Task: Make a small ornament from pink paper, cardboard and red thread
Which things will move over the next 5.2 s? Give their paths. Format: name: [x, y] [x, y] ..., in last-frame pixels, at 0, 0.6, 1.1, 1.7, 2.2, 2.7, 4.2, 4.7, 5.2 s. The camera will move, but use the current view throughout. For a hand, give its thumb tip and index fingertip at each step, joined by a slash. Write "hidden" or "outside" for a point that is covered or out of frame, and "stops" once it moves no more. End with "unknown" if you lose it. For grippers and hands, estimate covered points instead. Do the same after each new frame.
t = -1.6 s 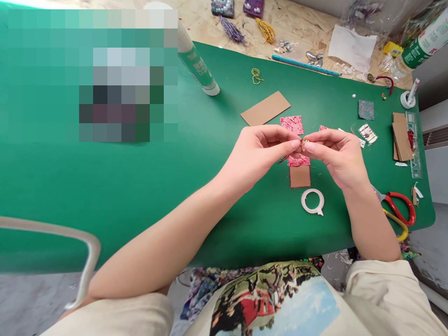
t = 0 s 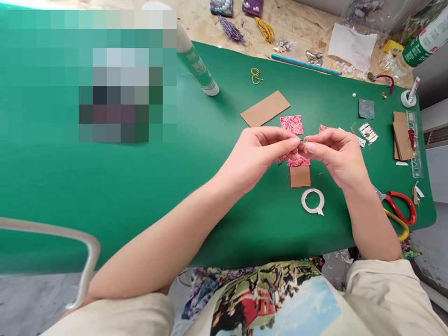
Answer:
red thread: [284, 159] [284, 161] [284, 160] [286, 162] [287, 162] [291, 155] stops
small gold bead: [305, 144] [304, 146] [305, 146] [305, 147] [303, 144] hidden [304, 134] [310, 131] [316, 127]
left hand: [311, 143]/[303, 146] [312, 143]/[301, 149] [312, 145]/[303, 148] [304, 147]/[303, 148] [302, 148]/[303, 150] [301, 147]/[300, 147] [314, 139]/[300, 140] [311, 138]/[300, 136] [311, 137]/[301, 142]
right hand: [301, 147]/[306, 142] [302, 146]/[306, 143] [301, 147]/[307, 141] [302, 145]/[307, 141] [300, 143]/[302, 139] [308, 140]/[294, 141] [302, 139]/[301, 138] [306, 132]/[310, 133] [316, 128]/[316, 137]

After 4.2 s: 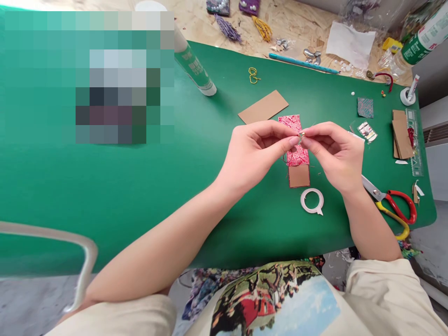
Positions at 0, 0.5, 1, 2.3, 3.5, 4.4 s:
small gold bead: [302, 133] [308, 131] [314, 126] [304, 135] stops
right hand: [299, 138]/[299, 138] [303, 131]/[308, 133] [313, 127]/[314, 137] [306, 138]/[311, 148] stops

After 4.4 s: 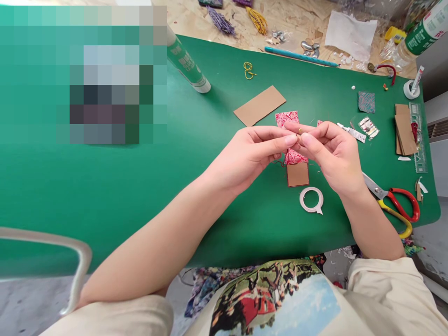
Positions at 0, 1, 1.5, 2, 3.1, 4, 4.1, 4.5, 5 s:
red thread: [286, 156] [286, 156] [287, 156] [288, 157] [291, 140] [282, 154] [282, 154] [286, 148] [288, 149]
small gold bead: [299, 133] [299, 133] [298, 133] [300, 133] [305, 126] [301, 132] stops
left hand: [308, 141]/[298, 141] [303, 141]/[297, 141] [306, 141]/[297, 141] [308, 143]/[298, 142] [308, 130]/[297, 134] [303, 123]/[293, 135] [305, 124]/[296, 136] [308, 126]/[296, 141] [304, 133]/[294, 145]

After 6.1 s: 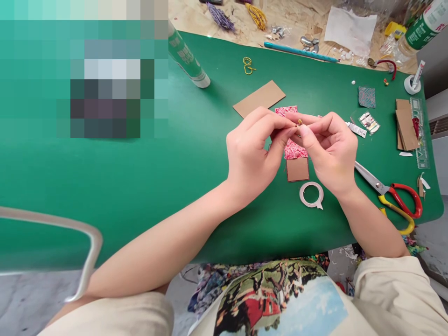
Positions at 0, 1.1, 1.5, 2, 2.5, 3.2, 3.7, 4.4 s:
left hand: [295, 125]/[294, 137] [301, 125]/[295, 132] [303, 124]/[295, 127] [306, 125]/[297, 125] [303, 124]/[300, 122] [299, 129]/[272, 121] [296, 133]/[268, 126] [297, 133]/[271, 127]
right hand: [301, 127]/[307, 137] [297, 126]/[300, 132] [299, 124]/[300, 130] [303, 122]/[301, 125] [307, 119]/[304, 123] [300, 128]/[308, 142] [297, 127]/[304, 141] [297, 124]/[304, 139]

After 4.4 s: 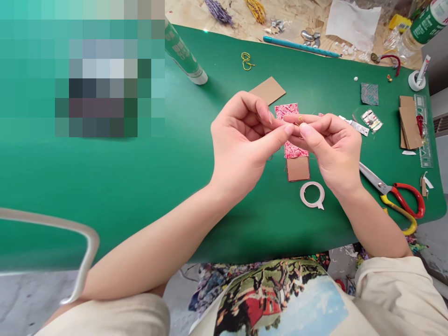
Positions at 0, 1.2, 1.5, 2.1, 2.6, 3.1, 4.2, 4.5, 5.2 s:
left hand: [298, 131]/[271, 126] [298, 137]/[279, 144] [298, 134]/[277, 143] [296, 125]/[294, 127] [295, 123]/[298, 128] [287, 122]/[300, 133] [291, 125]/[299, 139] [290, 126]/[299, 134] [293, 126]/[294, 133]
right hand: [298, 122]/[305, 138] [299, 125]/[307, 139] [296, 126]/[306, 137] [301, 124]/[305, 130] [301, 122]/[308, 130] [300, 123]/[306, 130] [299, 125]/[295, 138] [299, 124]/[295, 131] [297, 125]/[303, 126]

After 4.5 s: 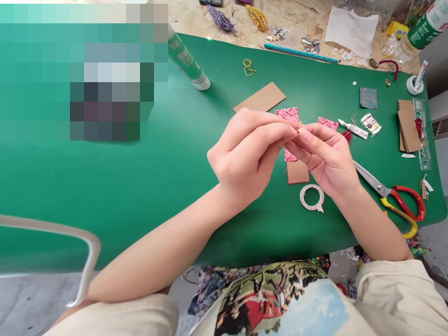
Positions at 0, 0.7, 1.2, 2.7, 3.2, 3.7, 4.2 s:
red thread: [298, 132] [299, 133] [301, 135] [303, 140] [302, 136] [299, 138] [305, 143]
small gold bead: [300, 125] [303, 128] [307, 127] [309, 133] [313, 130] [314, 138] [316, 145]
left hand: [290, 131]/[298, 139] [292, 130]/[294, 137] [293, 137]/[297, 144] [295, 146]/[299, 148] [295, 141]/[302, 144] [289, 145]/[291, 141] [293, 142]/[298, 145]
right hand: [298, 130]/[295, 136] [296, 130]/[302, 131] [302, 128]/[304, 130] [306, 132]/[309, 134] [309, 128]/[309, 133] [309, 128]/[303, 133] [314, 128]/[304, 131]

